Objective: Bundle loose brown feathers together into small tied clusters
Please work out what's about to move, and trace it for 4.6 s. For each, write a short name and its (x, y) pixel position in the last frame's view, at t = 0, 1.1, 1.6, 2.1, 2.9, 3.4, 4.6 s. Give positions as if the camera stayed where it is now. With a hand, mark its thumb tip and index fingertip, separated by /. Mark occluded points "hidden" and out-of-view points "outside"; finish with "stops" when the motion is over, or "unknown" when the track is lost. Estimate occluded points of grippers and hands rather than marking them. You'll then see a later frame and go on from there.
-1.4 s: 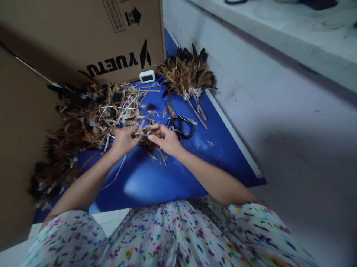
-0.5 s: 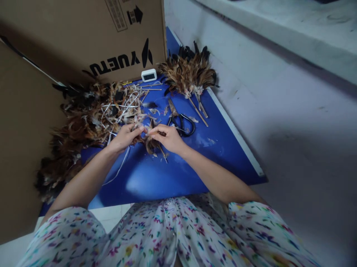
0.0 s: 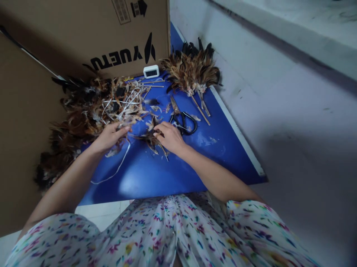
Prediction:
tuft of pale feather scraps: (125, 126) (32, 156) (21, 157) hidden hidden hidden hidden
left hand: (132, 128)/(130, 131) (39, 162)/(32, 162) (38, 159)/(17, 160) (68, 140)/(71, 139) (155, 145)/(157, 140) (147, 136)/(148, 136) (151, 138)/(153, 143)
right hand: (155, 134)/(152, 131) (162, 126)/(163, 128) (164, 132)/(164, 132) (172, 136)/(170, 138) (163, 144)/(161, 144) (165, 146)/(163, 149) (162, 144)/(164, 148)

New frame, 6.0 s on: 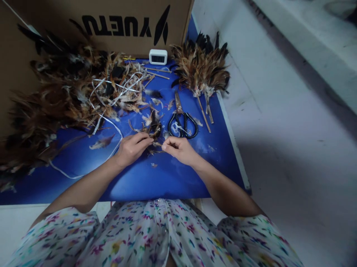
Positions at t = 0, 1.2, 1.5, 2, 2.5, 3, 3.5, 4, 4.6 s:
small bunch of brown feathers: hidden (133, 134) (134, 133) (137, 129) (140, 130) (144, 130) stops
left hand: (149, 144)/(153, 141) (126, 128)/(128, 128) (129, 130)/(130, 132) (137, 136)/(137, 137) (138, 138)/(138, 140) (141, 141)/(140, 144) stops
right hand: (161, 146)/(166, 151) (146, 146)/(147, 149) (137, 139)/(145, 140) (137, 132)/(147, 127) (138, 134)/(147, 125) (134, 139)/(141, 136) (134, 139)/(141, 136) (133, 141)/(139, 138) (134, 140)/(138, 133)

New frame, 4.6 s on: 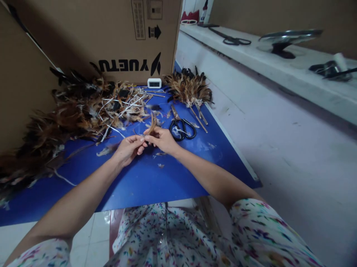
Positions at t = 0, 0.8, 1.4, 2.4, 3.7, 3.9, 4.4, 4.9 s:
small bunch of brown feathers: (152, 128) (154, 130) (136, 121) (133, 124) (149, 130) (153, 133) (152, 136) (149, 133)
left hand: (148, 139)/(145, 143) (148, 139)/(146, 141) (137, 130)/(135, 133) (136, 129)/(133, 132) (147, 138)/(144, 139) (151, 142)/(149, 143) (153, 142)/(150, 143) (150, 140)/(147, 141)
right hand: (142, 138)/(144, 135) (142, 135)/(145, 137) (157, 126)/(154, 126) (160, 134)/(161, 125) (165, 136)/(165, 135) (165, 139)/(160, 138) (160, 145)/(160, 145) (162, 145)/(161, 144)

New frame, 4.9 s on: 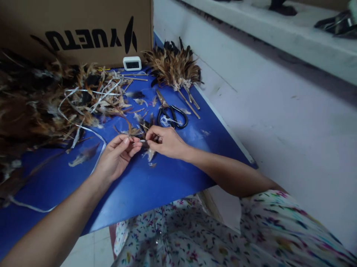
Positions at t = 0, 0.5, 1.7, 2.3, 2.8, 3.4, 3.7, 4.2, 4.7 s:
small bunch of brown feathers: (131, 131) (127, 130) (154, 141) (154, 136) (153, 136) (153, 137) (152, 137) (148, 132) (147, 130)
left hand: (133, 140)/(130, 141) (132, 138)/(130, 141) (139, 146)/(141, 147) (138, 142)/(138, 146) (140, 143)/(139, 147) (140, 143)/(140, 148) (141, 144)/(140, 149) (136, 141)/(136, 145) (136, 140)/(134, 144)
right hand: (149, 142)/(149, 142) (146, 142)/(146, 144) (145, 146)/(145, 147) stops

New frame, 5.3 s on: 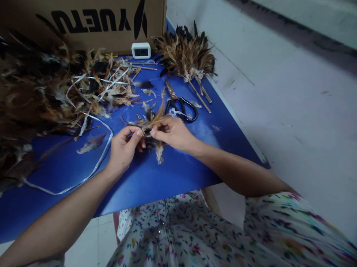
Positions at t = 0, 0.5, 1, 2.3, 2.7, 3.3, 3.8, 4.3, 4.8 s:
small bunch of brown feathers: (155, 122) (130, 109) (129, 109) (149, 120) (154, 122) (159, 127) (160, 127) stops
short white string piece: (152, 132) (184, 101) hidden hidden hidden hidden hidden hidden hidden
fluffy cream and brown feather: (159, 150) (159, 150) (159, 150) (155, 129) (152, 132) hidden hidden hidden hidden
left hand: (144, 131)/(142, 136) (132, 122)/(129, 129) (130, 120)/(128, 128) (143, 130)/(139, 134) (144, 132)/(142, 134) (150, 137)/(147, 138) (151, 139)/(147, 140) (153, 140)/(145, 141) (154, 140)/(150, 143)
right hand: (152, 133)/(154, 135) (186, 98)/(185, 100) (163, 137)/(156, 140) (166, 127)/(165, 130) (164, 129)/(162, 130) (153, 133)/(151, 135) (153, 134)/(151, 136) (152, 137)/(150, 138) (150, 137)/(150, 138)

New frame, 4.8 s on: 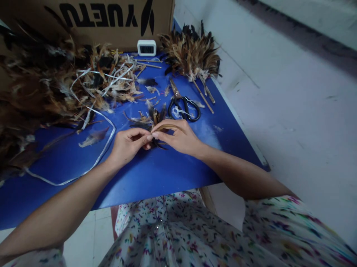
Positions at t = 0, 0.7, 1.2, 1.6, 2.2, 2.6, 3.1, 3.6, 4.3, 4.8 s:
small bunch of brown feathers: (163, 127) (137, 113) (138, 116) (146, 120) (145, 118) (144, 115) (142, 115) (146, 117) (147, 118) (125, 107)
left hand: (156, 137)/(152, 139) (142, 124)/(136, 125) (141, 122)/(136, 126) (145, 126)/(141, 129) (143, 124)/(142, 128) (141, 124)/(142, 130) (139, 122)/(139, 128) (142, 125)/(139, 129) (142, 126)/(141, 132) (130, 114)/(127, 122)
right hand: (153, 134)/(152, 134) (155, 142)/(158, 144) (152, 137)/(158, 137) (152, 133)/(158, 136) (144, 134)/(141, 131) (142, 130)/(137, 128) (150, 118)/(147, 117) (150, 121)/(145, 120) (147, 122)/(143, 123) (152, 128)/(152, 131)

